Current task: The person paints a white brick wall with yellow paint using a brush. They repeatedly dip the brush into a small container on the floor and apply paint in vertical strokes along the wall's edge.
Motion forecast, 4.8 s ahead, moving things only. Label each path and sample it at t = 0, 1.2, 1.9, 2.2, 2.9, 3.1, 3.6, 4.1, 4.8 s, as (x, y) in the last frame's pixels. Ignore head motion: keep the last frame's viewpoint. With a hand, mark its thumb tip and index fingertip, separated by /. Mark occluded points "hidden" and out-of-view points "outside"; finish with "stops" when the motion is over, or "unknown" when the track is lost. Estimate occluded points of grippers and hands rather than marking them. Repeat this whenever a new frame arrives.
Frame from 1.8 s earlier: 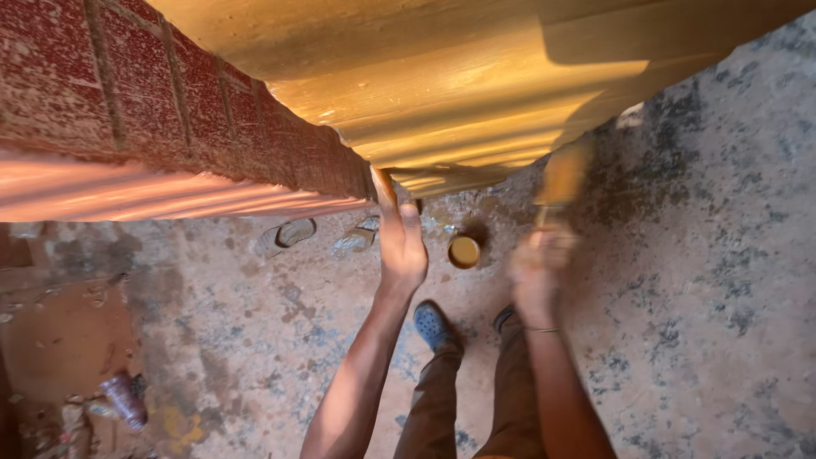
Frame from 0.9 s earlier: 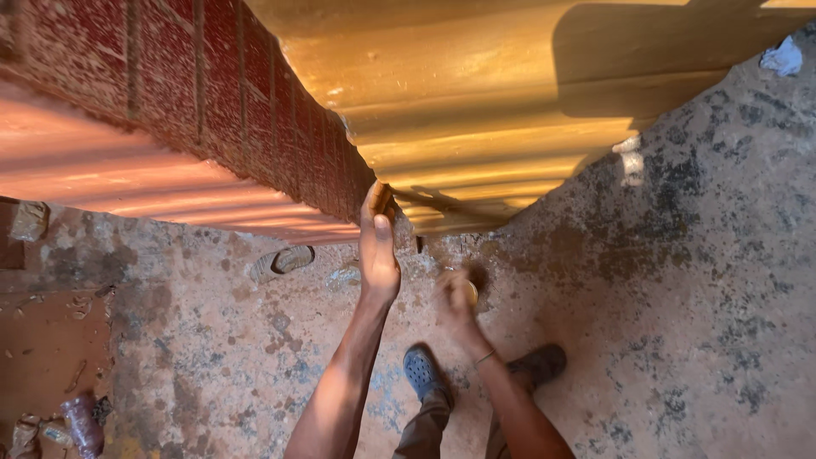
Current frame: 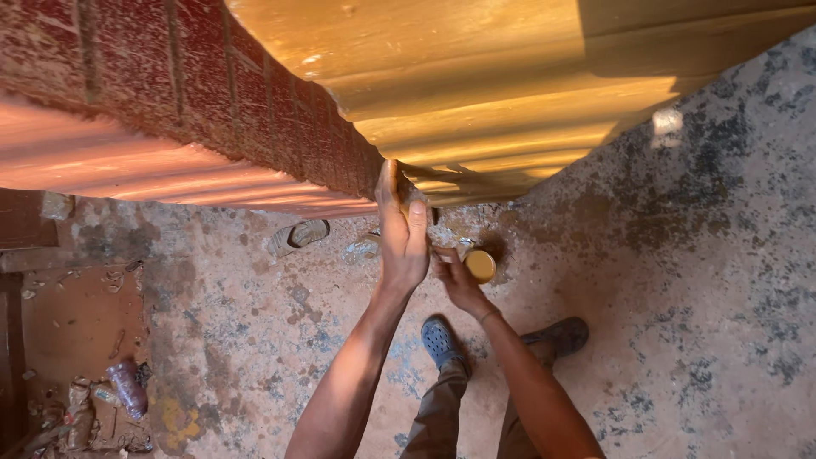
wide paintbrush: (433, 250) (471, 202) (502, 140) (453, 206) (421, 188) (452, 224) outside (511, 189) (559, 193)
left hand: (415, 198)/(388, 160) (408, 198)/(395, 162) (372, 188)/(357, 148) (359, 183)/(345, 137) (342, 180)/(334, 138) (337, 183)/(327, 138) (343, 87)/(296, 17) (386, 111)/(302, 45) (384, 116)/(291, 52)
right hand: (448, 254)/(448, 250) (468, 250)/(470, 242) (494, 276)/(512, 234) (458, 254)/(461, 229) (430, 243)/(427, 221) (452, 250)/(452, 229) (591, 103)/outside (512, 220)/(516, 190) (561, 228)/(571, 202)

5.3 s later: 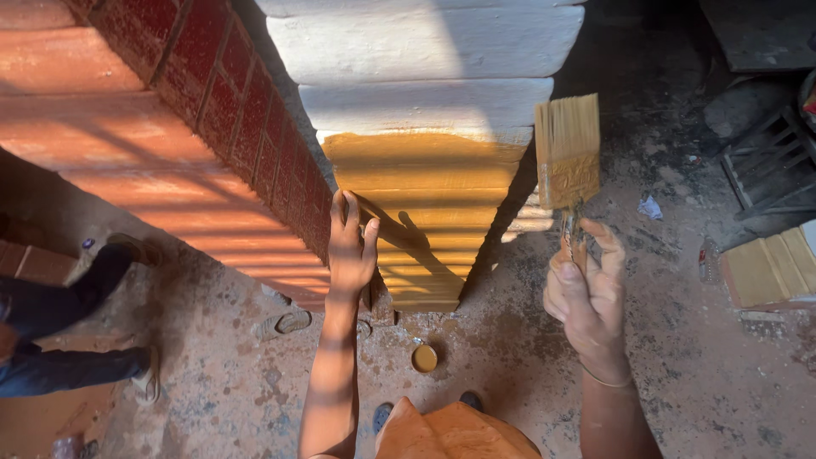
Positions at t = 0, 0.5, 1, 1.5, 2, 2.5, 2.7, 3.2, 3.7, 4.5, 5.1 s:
wide paintbrush: (569, 185) (473, 284) (497, 194) (446, 204) (437, 281) (463, 171) (422, 204) (404, 206) (415, 285) (455, 281) (526, 198)
left hand: (373, 220)/(348, 190) (367, 216)/(353, 187) (374, 216)/(367, 185) (368, 212)/(361, 182) (379, 212)/(370, 183) (377, 212)/(368, 181) (377, 214)/(368, 182) (367, 219)/(359, 188) (341, 225)/(346, 202) (370, 225)/(376, 201) (368, 226)/(368, 203)
right hand: (558, 269)/(569, 231) (476, 315)/(480, 296) (491, 258)/(500, 231) (468, 268)/(463, 244) (439, 307)/(438, 295) (468, 254)/(472, 228) (435, 256)/(434, 239) (427, 268)/(423, 249) (417, 303)/(419, 288) (456, 299)/(461, 287) (518, 261)/(526, 246)

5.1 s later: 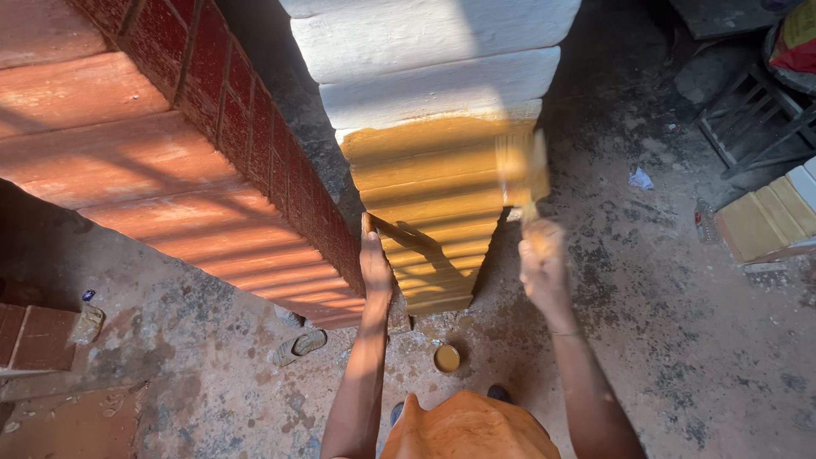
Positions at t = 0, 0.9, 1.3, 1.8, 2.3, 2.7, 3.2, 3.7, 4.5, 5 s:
wide paintbrush: (524, 189) (507, 212) (491, 256) (482, 231) (463, 211) (431, 256) (434, 204) (436, 289) (434, 286) (482, 167)
left hand: (372, 233)/(369, 211) (377, 231)/(370, 210) (376, 231)/(372, 211) (382, 229)/(381, 209) (378, 230)/(380, 210) (385, 233)/(390, 213) (379, 235)/(392, 220) (377, 237)/(383, 221) (376, 239)/(381, 223) (383, 234)/(391, 219)
right hand: (523, 250)/(529, 235) (509, 259)/(517, 242) (494, 282)/(499, 271) (486, 263)/(493, 249) (476, 264)/(476, 237) (436, 290)/(441, 269) (451, 268)/(451, 237) (440, 306)/(444, 291) (438, 303)/(441, 291) (486, 253)/(494, 223)

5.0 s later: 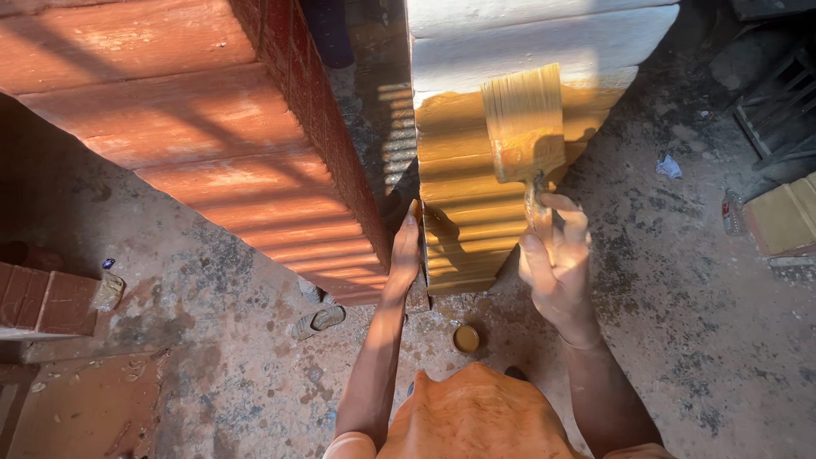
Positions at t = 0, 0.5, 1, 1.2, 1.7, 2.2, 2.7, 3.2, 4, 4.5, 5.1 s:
wide paintbrush: (528, 153) (500, 248) (555, 184) (516, 274) (565, 189) (518, 258) (510, 255) (443, 283) (461, 246) (480, 229) (590, 193)
left hand: (409, 219)/(417, 203) (413, 218)/(416, 198) (415, 213)/(414, 195) (413, 213)/(413, 195) (412, 218)/(407, 198) (418, 221)/(405, 199) (421, 224)/(411, 203) (423, 226)/(413, 206) (422, 225)/(413, 204) (416, 219)/(415, 199) (427, 216)/(409, 195)
right hand: (526, 244)/(537, 213) (501, 272)/(504, 261) (547, 238)/(560, 219) (521, 286)/(524, 279) (563, 247)/(571, 227) (520, 275)/(519, 275) (511, 271)/(503, 277) (449, 292)/(451, 281) (483, 275)/(479, 267) (484, 264)/(480, 259) (578, 238)/(573, 231)

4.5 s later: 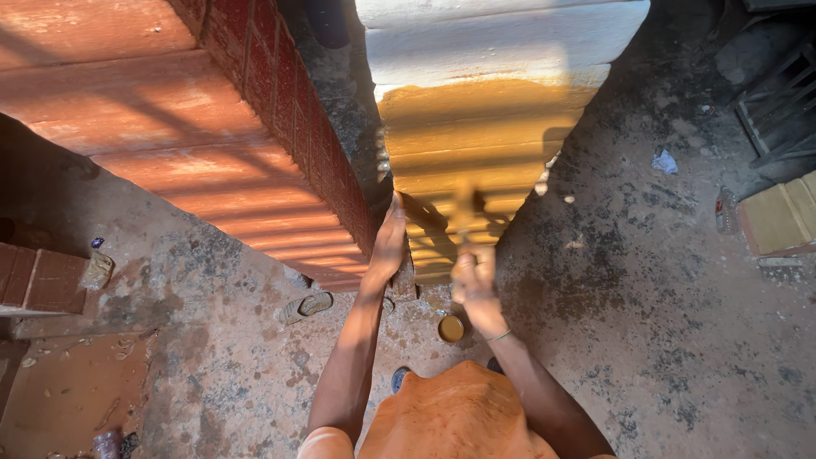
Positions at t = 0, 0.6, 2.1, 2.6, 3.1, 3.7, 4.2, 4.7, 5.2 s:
wide paintbrush: (464, 222) (576, 186) (414, 212) (412, 232) (385, 191) (401, 226) (402, 194) (411, 140) (407, 200)
left hand: (398, 210)/(399, 190) (409, 208)/(393, 186) (435, 244)/(450, 246) (425, 272)/(426, 264) (408, 248)/(376, 225) (416, 266)/(396, 248) (405, 241)/(392, 217) (411, 223)/(395, 195) (425, 255)/(416, 237)
right hand: (467, 258)/(463, 253) (562, 233)/(558, 226) (448, 261)/(440, 237) (513, 85)/(545, 17) (522, 82)/(556, 26) (531, 72)/(567, 16) (536, 77)/(573, 18) (542, 74)/(583, 13) (549, 76)/(588, 18)

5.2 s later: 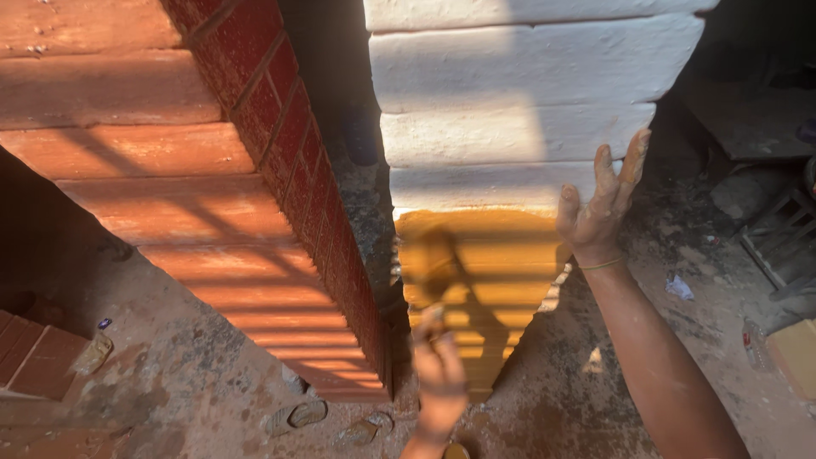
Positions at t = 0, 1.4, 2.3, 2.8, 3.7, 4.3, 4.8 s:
wide paintbrush: (431, 283) (431, 359) (430, 366) (430, 404) outside outside outside
left hand: (445, 339)/(436, 320) (436, 404)/(425, 377) (432, 392)/(425, 366) (442, 421)/(439, 419) outside outside outside
right hand: (569, 186)/(603, 144) (522, 277)/(534, 241) (471, 400)/(469, 370) (457, 415)/(452, 385) (462, 456)/(456, 425) (469, 458)/(465, 427) outside/(468, 430)

